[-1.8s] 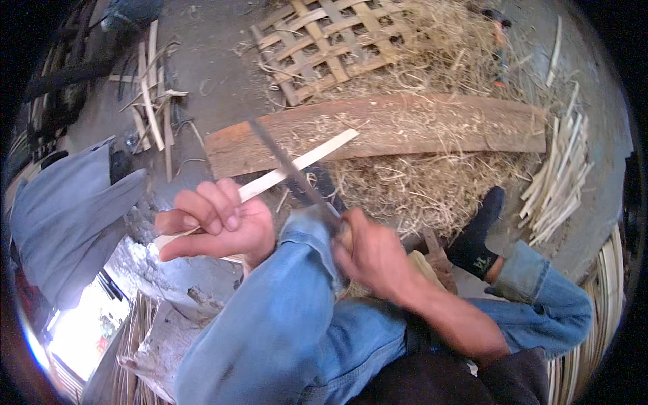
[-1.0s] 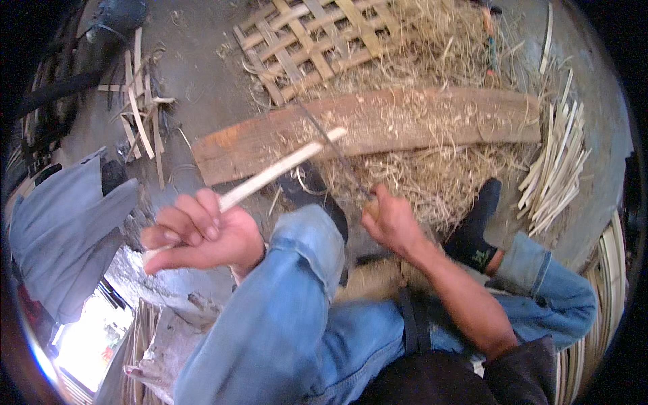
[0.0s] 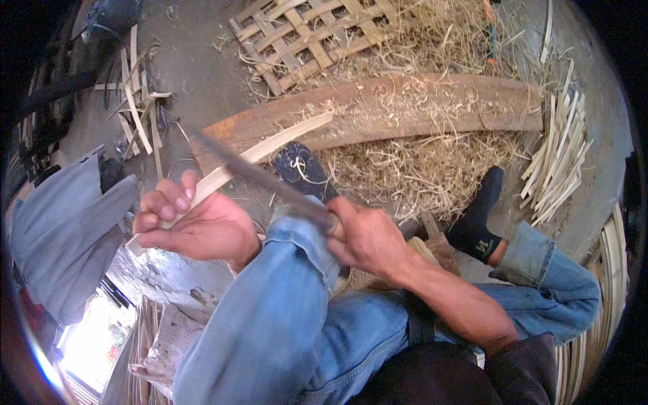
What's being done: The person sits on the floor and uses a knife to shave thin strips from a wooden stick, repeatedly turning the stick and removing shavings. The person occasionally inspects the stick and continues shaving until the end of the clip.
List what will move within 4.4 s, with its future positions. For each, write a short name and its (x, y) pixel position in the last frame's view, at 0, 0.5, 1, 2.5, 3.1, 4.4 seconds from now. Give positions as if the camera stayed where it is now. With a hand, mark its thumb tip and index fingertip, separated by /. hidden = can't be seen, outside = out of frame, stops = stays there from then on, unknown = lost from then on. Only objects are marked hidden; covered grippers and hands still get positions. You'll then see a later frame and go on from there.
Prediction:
long knife with wooden handle: (283, 192) (345, 149) (308, 157) (255, 195) (326, 132) (342, 131)
flat pale bamboo strip: (225, 174) (222, 181) (215, 165) (213, 158) (215, 165) (229, 166)
left hand: (139, 251)/(153, 223) (131, 255)/(147, 233) (135, 248)/(149, 216) (133, 229)/(125, 221) (136, 230)/(129, 227) (151, 247)/(189, 222)
right hand: (334, 235)/(336, 205) (368, 196)/(377, 181) (346, 201)/(354, 181) (310, 234)/(309, 202) (358, 177)/(364, 156) (361, 167)/(368, 150)

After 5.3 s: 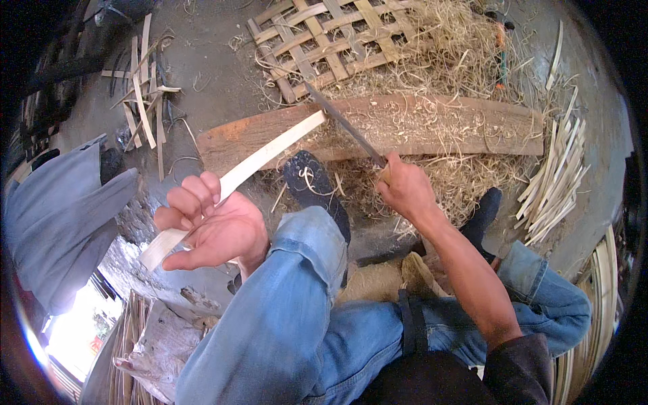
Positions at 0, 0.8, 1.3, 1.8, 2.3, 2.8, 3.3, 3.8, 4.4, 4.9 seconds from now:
long knife with wooden handle: (357, 137) (327, 155) (337, 145) (350, 143) (395, 71) hidden (606, 130) (558, 145) (491, 160) (432, 253)
flat pale bamboo strip: (233, 179) (231, 174) (229, 176) (227, 174) (167, 235) (530, 187) (509, 224) (435, 280) (413, 297) (414, 284)
left hand: (156, 266)/(189, 228) (149, 247)/(172, 212) (145, 240)/(170, 211) (143, 245)/(167, 218) (116, 334)/(136, 291) (230, 312)/(236, 231) (524, 230)/(512, 205) (442, 278)/(452, 278) (425, 288)/(444, 269) (425, 272)/(437, 257)
right hand: (382, 181)/(392, 170) (349, 205)/(356, 182) (367, 192)/(374, 172) (372, 195)/(381, 180) (329, 91)/(332, 95) unknown

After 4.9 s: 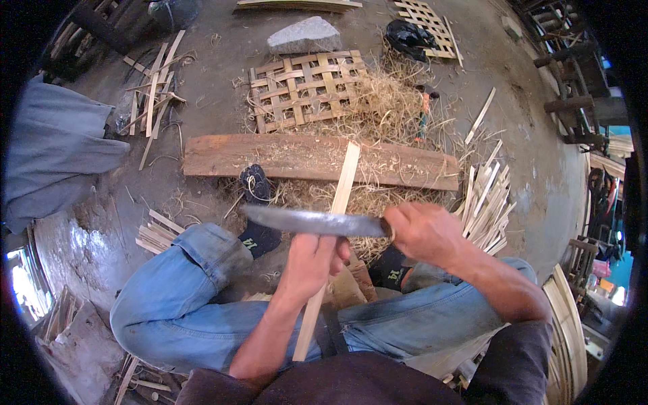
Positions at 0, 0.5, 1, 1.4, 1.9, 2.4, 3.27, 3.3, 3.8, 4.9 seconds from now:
long knife with wooden handle: (344, 226) (350, 210) (376, 170) (363, 196) (375, 176) (364, 181) (394, 186) (389, 196) (374, 156) (359, 216)
flat pale bamboo strip: (329, 241) (330, 232) (321, 239) (327, 237) (329, 239) (324, 237) (343, 254) (340, 254) (332, 248) (336, 263)
left hand: (335, 223)/(346, 224) (334, 220)/(343, 232) (326, 223)/(337, 226) (332, 237)/(338, 234) (334, 236)/(340, 220) (328, 229)/(340, 229) (350, 243)/(364, 244) (345, 241)/(360, 242) (335, 239)/(348, 241) (341, 244)/(351, 255)
right hand: (397, 221)/(399, 215) (403, 226)/(408, 216) (414, 202)/(419, 195) (396, 215)/(400, 202) (414, 201)/(417, 190) (410, 208)/(412, 198) (385, 216)/(393, 199) (388, 221)/(396, 204) (413, 201)/(418, 190) (412, 218)/(411, 207)

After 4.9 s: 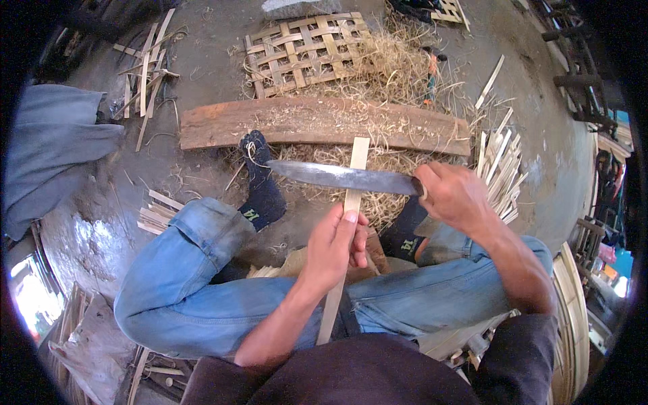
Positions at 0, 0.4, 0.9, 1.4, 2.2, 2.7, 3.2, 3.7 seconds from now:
long knife with wooden handle: (370, 180) (361, 190) (412, 143) (361, 190) (365, 177) (358, 216) (357, 186) (384, 143)
flat pale bamboo strip: (346, 231) (342, 227) (341, 223) (343, 226) (343, 226) (338, 236) (331, 228) (331, 231)
left hand: (351, 209)/(363, 222) (346, 208)/(358, 221) (347, 206)/(358, 218) (347, 208)/(357, 220) (349, 208)/(358, 196) (343, 238)/(352, 229) (328, 227)/(345, 228) (334, 227)/(341, 218)
right hand: (427, 183)/(426, 170) (418, 199)/(420, 189) (431, 167)/(430, 161) (421, 191)/(423, 184) (428, 176)/(427, 167) (409, 220)/(409, 206) (414, 199)/(414, 195) (425, 183)/(427, 174)

